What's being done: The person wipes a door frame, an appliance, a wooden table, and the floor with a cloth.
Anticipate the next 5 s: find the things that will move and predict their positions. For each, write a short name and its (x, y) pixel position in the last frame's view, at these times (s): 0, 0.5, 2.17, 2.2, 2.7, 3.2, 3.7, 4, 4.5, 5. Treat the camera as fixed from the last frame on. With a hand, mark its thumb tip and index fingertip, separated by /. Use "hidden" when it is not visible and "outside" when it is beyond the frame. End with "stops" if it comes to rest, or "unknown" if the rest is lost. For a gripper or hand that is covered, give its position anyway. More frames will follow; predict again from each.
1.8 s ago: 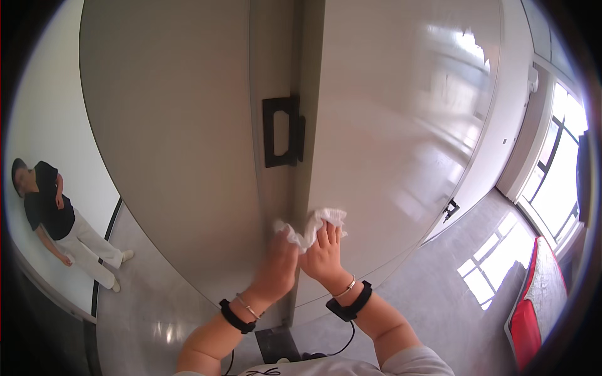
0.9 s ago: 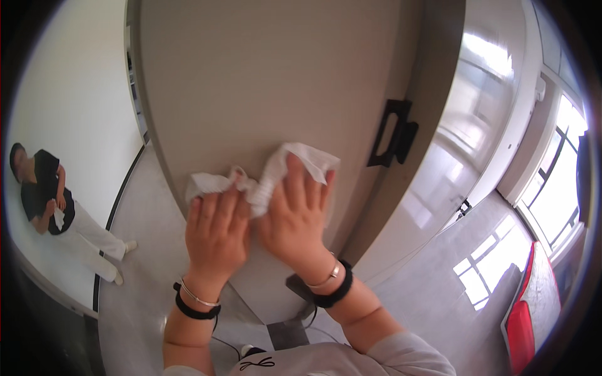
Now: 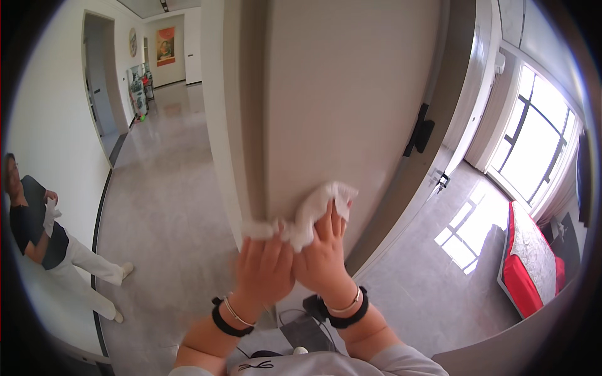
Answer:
white cleaning cloth: (303, 224) (345, 222) (303, 206) (300, 212) (294, 218) (298, 217) (292, 236) (285, 261) (287, 265) (294, 262)
left hand: (289, 251)/(285, 241) (307, 262)/(324, 246) (286, 242)/(277, 203) (288, 243)/(278, 206) (289, 244)/(272, 207) (292, 244)/(278, 211) (281, 256)/(279, 228) (274, 274)/(271, 259) (273, 281)/(267, 260) (276, 275)/(279, 258)
right hand: (290, 244)/(294, 215) (314, 247)/(313, 218) (290, 237)/(315, 196) (291, 237)/(316, 195) (283, 247)/(300, 215) (288, 242)/(308, 207) (278, 257)/(290, 230) (273, 277)/(283, 256) (273, 279)/(292, 254) (276, 276)/(296, 251)

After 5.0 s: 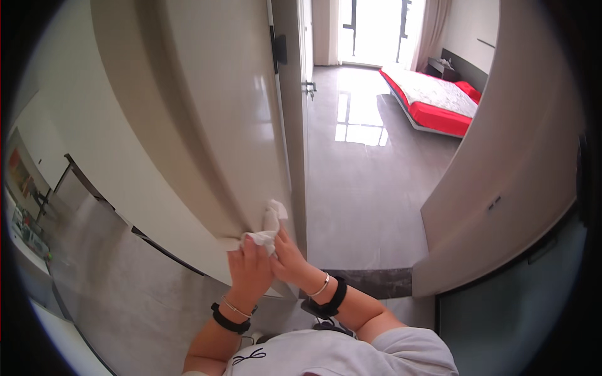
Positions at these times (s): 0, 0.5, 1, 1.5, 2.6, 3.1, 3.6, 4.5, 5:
white cleaning cloth: (266, 232) (278, 229) (277, 243) (174, 278) (148, 241) (144, 249) (162, 253) (168, 256) (167, 256)
left hand: (265, 253)/(254, 238) (266, 257)/(272, 239) (263, 268)/(271, 253) (162, 290)/(170, 283) (138, 246)/(143, 242) (141, 257)/(145, 251) (157, 260)/(162, 254) (161, 263)/(164, 258) (162, 266)/(167, 262)
right hand: (265, 254)/(260, 223) (272, 254)/(274, 229) (263, 262)/(270, 244) (165, 292)/(173, 281) (141, 250)/(148, 244) (136, 250)/(143, 247) (156, 260)/(164, 258) (159, 263)/(167, 262) (157, 258)/(163, 256)

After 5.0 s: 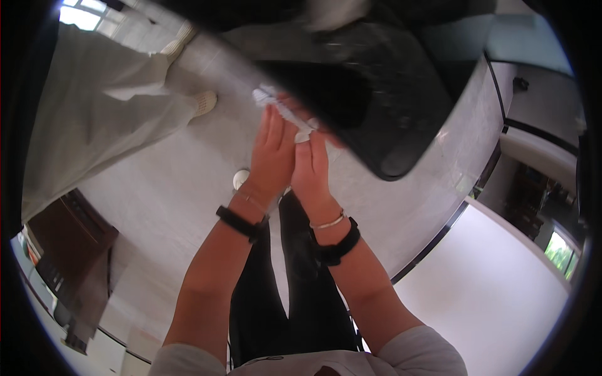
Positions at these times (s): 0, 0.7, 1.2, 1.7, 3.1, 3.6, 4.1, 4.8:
white cleaning cloth: (287, 113) (282, 118) (289, 102) (305, 141) (318, 61) (312, 59) (305, 93) (274, 127)
left hand: (299, 149)/(296, 129) (280, 151)/(274, 129) (272, 131)/(257, 104) (285, 162)/(283, 142) (294, 145)/(288, 121) (289, 147)/(289, 124) (282, 146)/(293, 128) (248, 154)/(239, 131)
right hand: (293, 148)/(293, 123) (264, 175)/(274, 134) (267, 159)/(274, 116) (298, 163)/(307, 118) (325, 84)/(324, 46) (318, 89)/(317, 50) (304, 128)/(302, 99) (253, 139)/(292, 113)

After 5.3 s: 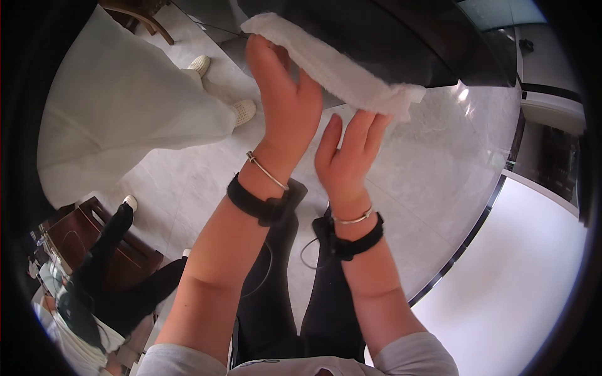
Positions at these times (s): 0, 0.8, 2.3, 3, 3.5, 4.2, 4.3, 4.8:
white cleaning cloth: (331, 70) (333, 29) (263, 19) (380, 85) (398, 75) outside outside outside
left hand: (304, 52)/(282, 29) (328, 40)/(308, 8) (198, 18)/outside (389, 148)/(386, 125) (403, 108)/(397, 69) (402, 55)/(417, 2) (397, 49)/(407, 3) (408, 32)/outside
right hand: (337, 119)/(374, 91) (342, 82)/(335, 60) (270, 72)/(260, 44) (347, 134)/(375, 108) (365, 120)/(377, 94) (409, 45)/(412, 6) (404, 46)/(407, 4) (421, 23)/outside

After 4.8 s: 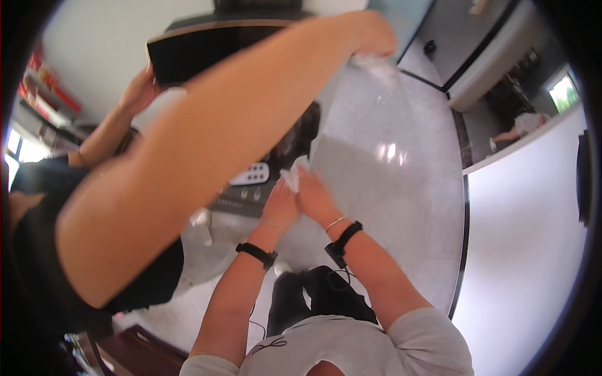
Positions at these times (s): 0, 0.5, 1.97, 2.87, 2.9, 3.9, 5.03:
white cleaning cloth: (295, 174) (294, 180) (207, 194) (200, 185) (199, 184) (215, 129) (214, 129)
left hand: (296, 199)/(296, 179) (294, 205)/(290, 191) (203, 211)/(202, 199) (193, 188)/(196, 189) (191, 188)/(193, 188) (209, 131)/(215, 130) (205, 146)/(217, 132)
right hand: (300, 191)/(296, 172) (298, 195)/(296, 178) (224, 219)/(214, 205) (204, 201)/(203, 185) (205, 203)/(204, 187) (207, 143)/(217, 134) (196, 160)/(203, 145)

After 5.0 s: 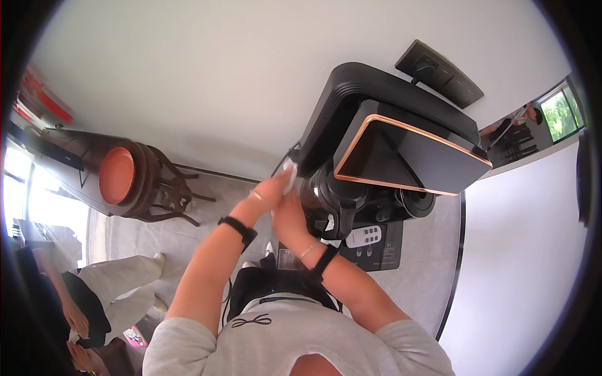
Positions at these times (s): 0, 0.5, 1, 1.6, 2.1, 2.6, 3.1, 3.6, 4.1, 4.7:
white cleaning cloth: (290, 175) (272, 216) (380, 143) (436, 166) (405, 154) (303, 151) (118, 213) (130, 168) (128, 170) (80, 211)
left hand: (278, 193)/(290, 176) (262, 230)/(279, 210) (349, 165)/(369, 130) (413, 187)/(434, 168) (365, 176)/(385, 150) (272, 182)/(274, 149) (118, 239)/(107, 218) (131, 182)/(121, 169) (125, 185)/(127, 179) (79, 227)/(75, 215)
right hand: (274, 212)/(280, 194) (275, 263)/(278, 240) (352, 179)/(388, 158) (420, 178)/(440, 164) (392, 170)/(417, 153) (308, 186)/(331, 154) (132, 230)/(125, 207) (133, 177)/(131, 158) (131, 176)/(128, 173) (84, 215)/(82, 208)

